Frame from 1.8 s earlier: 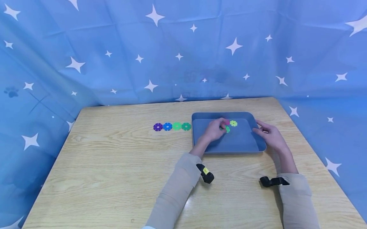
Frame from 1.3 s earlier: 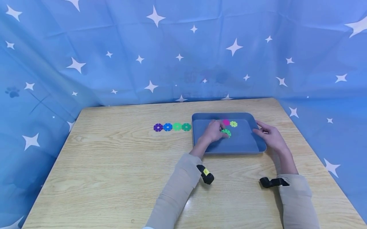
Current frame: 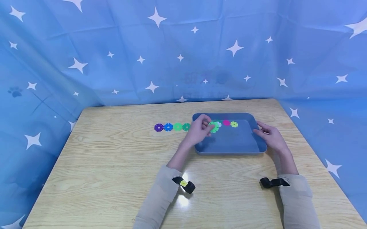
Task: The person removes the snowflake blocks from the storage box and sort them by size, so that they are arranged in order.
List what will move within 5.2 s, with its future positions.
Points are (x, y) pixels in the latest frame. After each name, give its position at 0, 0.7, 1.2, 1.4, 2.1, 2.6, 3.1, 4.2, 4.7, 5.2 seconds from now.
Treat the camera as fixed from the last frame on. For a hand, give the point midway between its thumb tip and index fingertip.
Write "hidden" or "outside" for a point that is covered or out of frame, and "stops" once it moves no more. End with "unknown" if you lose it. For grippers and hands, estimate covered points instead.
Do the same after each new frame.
large light green snowflake block: (213, 127) (183, 122) (158, 122) (152, 123) (149, 128) stops
left hand: (217, 124) (186, 119) (161, 119) (155, 121) (151, 125) (151, 126) (152, 125) (186, 126) (201, 127) (217, 127)

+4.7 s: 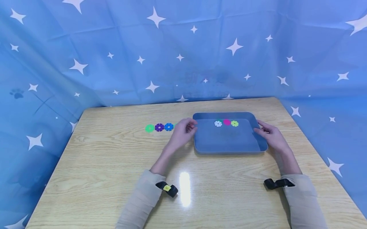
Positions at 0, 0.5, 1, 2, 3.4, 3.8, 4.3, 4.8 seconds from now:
small white snowflake block: (218, 123) (218, 123) (219, 124) (217, 131) (186, 122) (170, 122) (148, 125) (140, 128)
left hand: (202, 127) (217, 126) (226, 123) (224, 130) (191, 120) (173, 120) (151, 123) (142, 126)

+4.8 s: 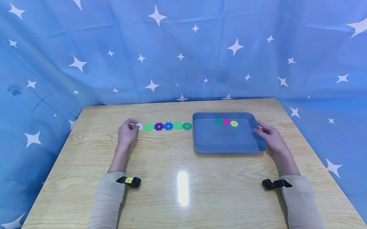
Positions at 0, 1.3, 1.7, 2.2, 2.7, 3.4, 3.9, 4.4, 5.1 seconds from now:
small dark green snowflake block: (219, 122) (219, 122) (219, 122) (219, 122) (219, 122) (219, 122) (219, 122) (217, 126) (215, 130)
left hand: (142, 125) (144, 123) (157, 121) (180, 122) (204, 126) (224, 125) (225, 122) (224, 126) (222, 127)

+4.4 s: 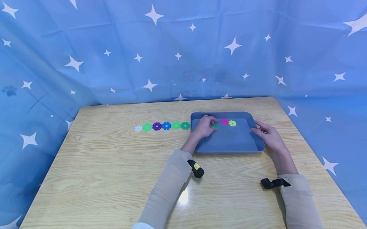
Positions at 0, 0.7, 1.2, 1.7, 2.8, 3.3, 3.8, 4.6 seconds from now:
small dark green snowflake block: (215, 125) (213, 129) (204, 124) (184, 120) (135, 123) (130, 128) stops
left hand: (223, 126) (220, 127) (209, 121) (188, 118) (138, 121) (132, 126) (134, 127) (136, 120)

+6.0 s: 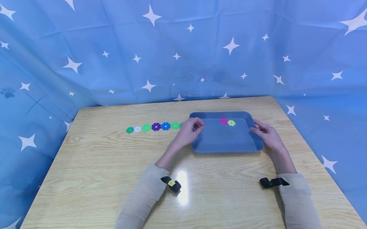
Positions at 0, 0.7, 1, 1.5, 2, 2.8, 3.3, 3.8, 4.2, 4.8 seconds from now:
small pink snowflake block: (224, 122) (224, 122) (224, 122) (222, 126) (220, 126) (217, 127) (204, 124) (186, 119) (172, 118) (153, 117)
left hand: (209, 127) (227, 125) (230, 123) (229, 125) (228, 128) (223, 126) (209, 122) (192, 117) (176, 116) (156, 116)

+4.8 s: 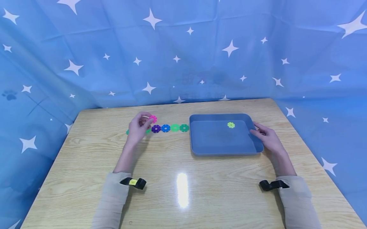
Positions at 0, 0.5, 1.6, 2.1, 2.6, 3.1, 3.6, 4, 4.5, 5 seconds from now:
small pink snowflake block: (153, 119) (136, 124) (122, 133) stops
left hand: (156, 118) (138, 122) (125, 131) (124, 131) (129, 124) (146, 124) (165, 125) (179, 124) (203, 127) (223, 132)

